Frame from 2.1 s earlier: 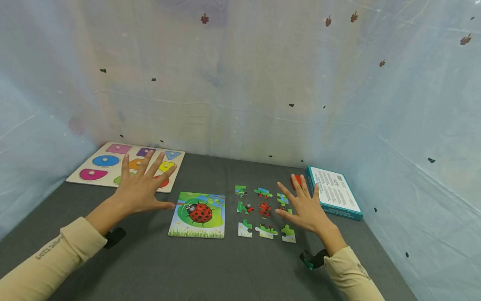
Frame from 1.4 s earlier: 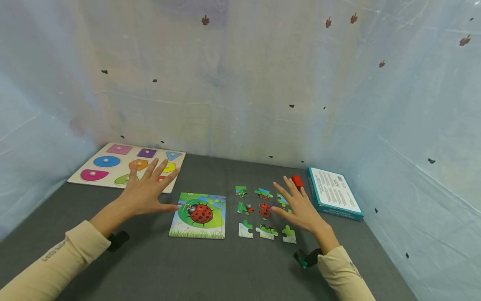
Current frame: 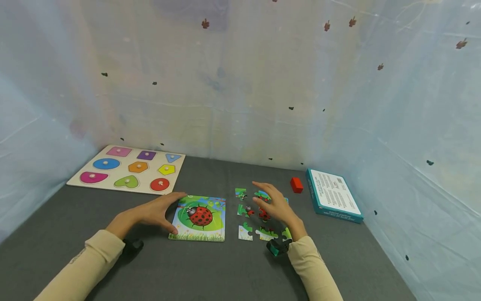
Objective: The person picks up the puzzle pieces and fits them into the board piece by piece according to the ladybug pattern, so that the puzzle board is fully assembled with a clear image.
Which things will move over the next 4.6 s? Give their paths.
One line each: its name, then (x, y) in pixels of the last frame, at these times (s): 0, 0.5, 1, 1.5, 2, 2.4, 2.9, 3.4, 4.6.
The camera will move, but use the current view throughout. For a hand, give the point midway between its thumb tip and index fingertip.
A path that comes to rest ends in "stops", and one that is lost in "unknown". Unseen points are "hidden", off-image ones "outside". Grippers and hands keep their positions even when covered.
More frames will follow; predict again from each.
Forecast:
green leafy corner jigsaw piece: (240, 193) (240, 193) (240, 193) (240, 193) (240, 194) (240, 193) (236, 189) (212, 188) (193, 205)
right hand: (250, 193) (247, 190) (243, 190) (237, 194) (236, 197) (236, 197) (231, 192) (208, 192) (186, 208)

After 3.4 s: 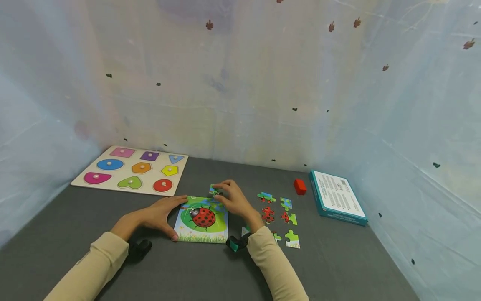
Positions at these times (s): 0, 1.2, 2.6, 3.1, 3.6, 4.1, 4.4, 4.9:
green leafy corner jigsaw piece: (215, 190) (196, 206) (193, 203) (193, 202) stops
right hand: (211, 193) (189, 209) (194, 211) (193, 211) (191, 212) stops

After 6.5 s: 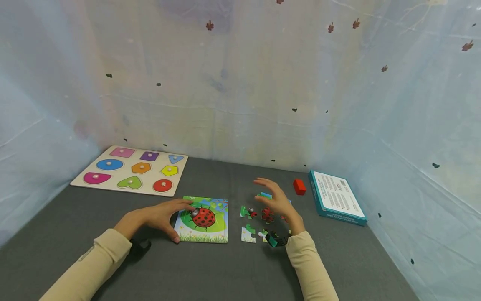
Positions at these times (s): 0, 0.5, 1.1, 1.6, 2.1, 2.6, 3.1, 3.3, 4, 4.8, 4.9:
blue and green edge jigsaw piece: (265, 196) (265, 196) (266, 198) (265, 198) (262, 197) (243, 190) (218, 197) (210, 200) (204, 204) stops
right hand: (252, 191) (263, 196) (264, 201) (264, 202) (261, 200) (242, 194) (216, 202) (210, 204) (201, 210) stops

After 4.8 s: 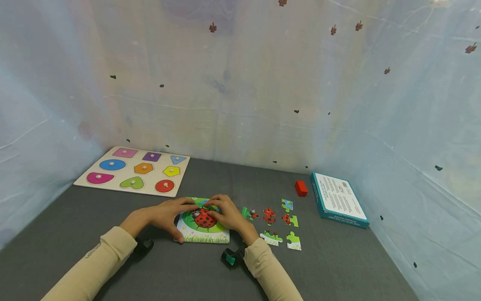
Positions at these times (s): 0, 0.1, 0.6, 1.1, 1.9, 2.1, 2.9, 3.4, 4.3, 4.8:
blue and green corner jigsaw piece: hidden hidden hidden hidden hidden hidden (287, 205) (287, 205) (287, 205) (275, 200)
right hand: (202, 211) (203, 211) (203, 211) (201, 218) (216, 211) (241, 201) (285, 200) (286, 205) (285, 206) (274, 201)

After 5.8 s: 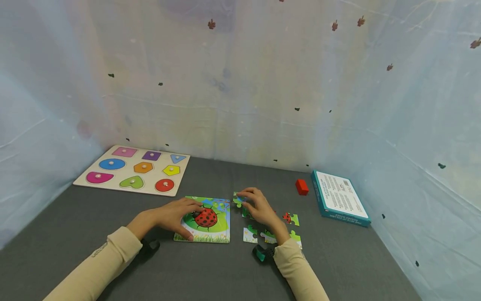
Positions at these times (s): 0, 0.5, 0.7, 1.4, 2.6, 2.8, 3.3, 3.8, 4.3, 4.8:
blue and green corner jigsaw piece: (239, 200) (222, 206) (220, 208) (219, 206) (221, 207) (221, 207) (220, 205) (220, 203) (220, 204) (225, 202)
left hand: (195, 226) (196, 225) (195, 226) (197, 224) (207, 223) (207, 223) (205, 225) (196, 226) (190, 226) (193, 223)
right hand: (237, 201) (222, 205) (220, 206) (217, 209) (215, 210) (214, 214) (216, 220) (216, 220) (216, 220) (232, 208)

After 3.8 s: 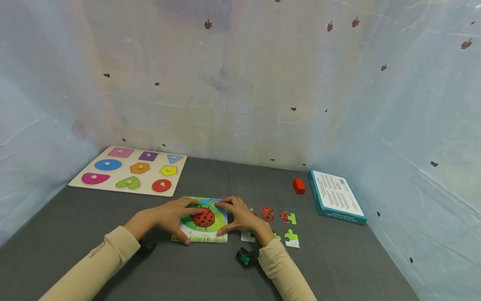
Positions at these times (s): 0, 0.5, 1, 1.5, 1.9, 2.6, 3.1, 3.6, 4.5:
green jigsaw piece with ladybug head: (245, 211) (245, 211) (245, 211) (245, 211) (248, 211) (247, 211) (246, 209) (237, 206) (208, 204)
right hand: (214, 220) (214, 220) (229, 207) (249, 209) (246, 213) (245, 213) (244, 212) (235, 208) (207, 206)

